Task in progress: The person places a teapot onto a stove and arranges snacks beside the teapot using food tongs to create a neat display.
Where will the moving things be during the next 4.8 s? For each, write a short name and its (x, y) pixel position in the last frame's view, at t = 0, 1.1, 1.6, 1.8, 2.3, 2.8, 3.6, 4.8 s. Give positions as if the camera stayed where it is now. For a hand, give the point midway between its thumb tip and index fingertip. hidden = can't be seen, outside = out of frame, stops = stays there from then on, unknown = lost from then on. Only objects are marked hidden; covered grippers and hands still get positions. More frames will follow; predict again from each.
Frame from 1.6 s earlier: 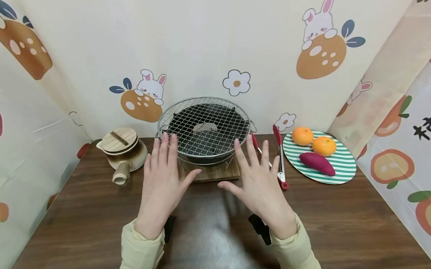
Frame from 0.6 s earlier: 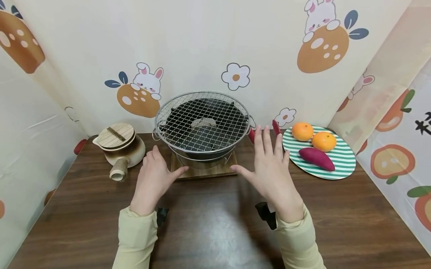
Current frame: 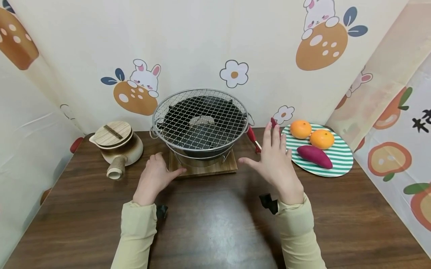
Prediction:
left hand: (171, 163) (175, 166) (175, 166) (175, 166) (167, 160) (156, 153) (130, 144) (110, 152)
right hand: (256, 140) (266, 142) (266, 143) (262, 143) (246, 148) (242, 152) (238, 156) (231, 160)

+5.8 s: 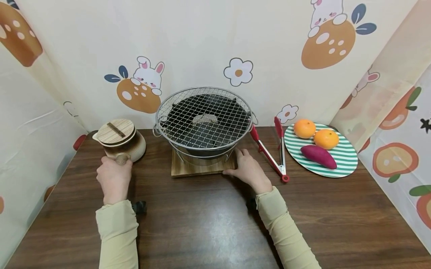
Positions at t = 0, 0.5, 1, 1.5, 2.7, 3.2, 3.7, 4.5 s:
ceramic teapot with wooden lid: (122, 144) (122, 144) (112, 133) (112, 124) (160, 90) (171, 89) (178, 90) (182, 89)
left hand: (116, 163) (114, 160) (103, 152) (99, 141) (140, 103) (152, 99) (161, 98) (169, 95)

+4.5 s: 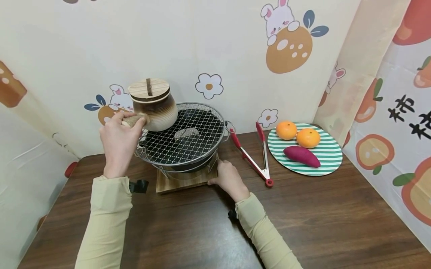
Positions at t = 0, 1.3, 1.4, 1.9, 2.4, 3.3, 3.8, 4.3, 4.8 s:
left hand: (139, 114) (131, 117) (129, 119) (123, 145) (133, 164) (156, 174) (160, 178) (162, 181) (162, 182)

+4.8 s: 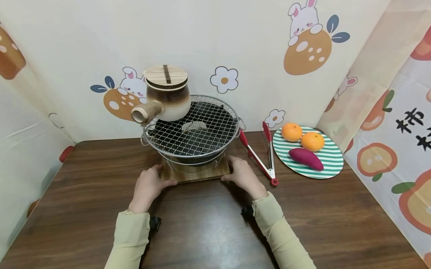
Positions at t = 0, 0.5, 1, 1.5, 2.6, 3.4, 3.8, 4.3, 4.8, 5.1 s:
red and steel food tongs: (257, 158) (257, 158) (257, 158) (255, 153) (267, 150) (299, 159) (309, 164) (318, 168) stops
right hand: (223, 167) (239, 158) (259, 149) (263, 147) (278, 147) (315, 158) (323, 164) (333, 169) stops

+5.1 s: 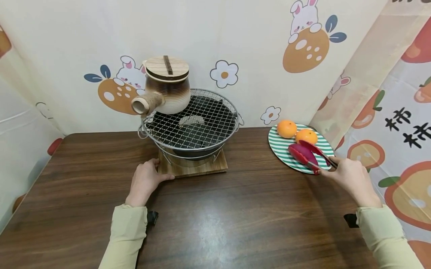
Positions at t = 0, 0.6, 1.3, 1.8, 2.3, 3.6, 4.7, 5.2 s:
red and steel food tongs: (313, 166) (312, 156) (294, 130) (272, 114) (248, 108) (224, 104) (237, 98) (271, 103)
purple sweet potato: (305, 152) (301, 139) (278, 112) (254, 97) (229, 93) (209, 94) stops
right hand: (327, 166) (324, 155) (306, 128) (283, 112) (257, 102) (232, 98) (248, 95) (280, 99)

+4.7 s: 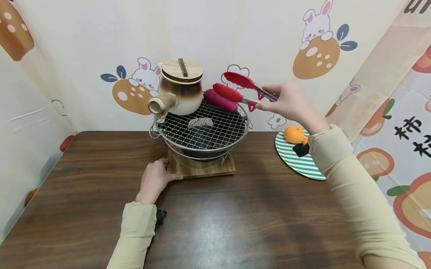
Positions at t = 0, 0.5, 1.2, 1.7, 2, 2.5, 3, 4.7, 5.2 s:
red and steel food tongs: (249, 102) (281, 107) (310, 124) (325, 139) (330, 144) (336, 153) (336, 158) (333, 165) (335, 162)
orange mandarin: (306, 140) (306, 140) (306, 140) (306, 140) (306, 140) (306, 140) (306, 140) (326, 150) (328, 147)
right hand: (259, 99) (291, 104) (323, 122) (337, 139) (342, 146) (348, 154) (348, 159) (345, 166) (348, 163)

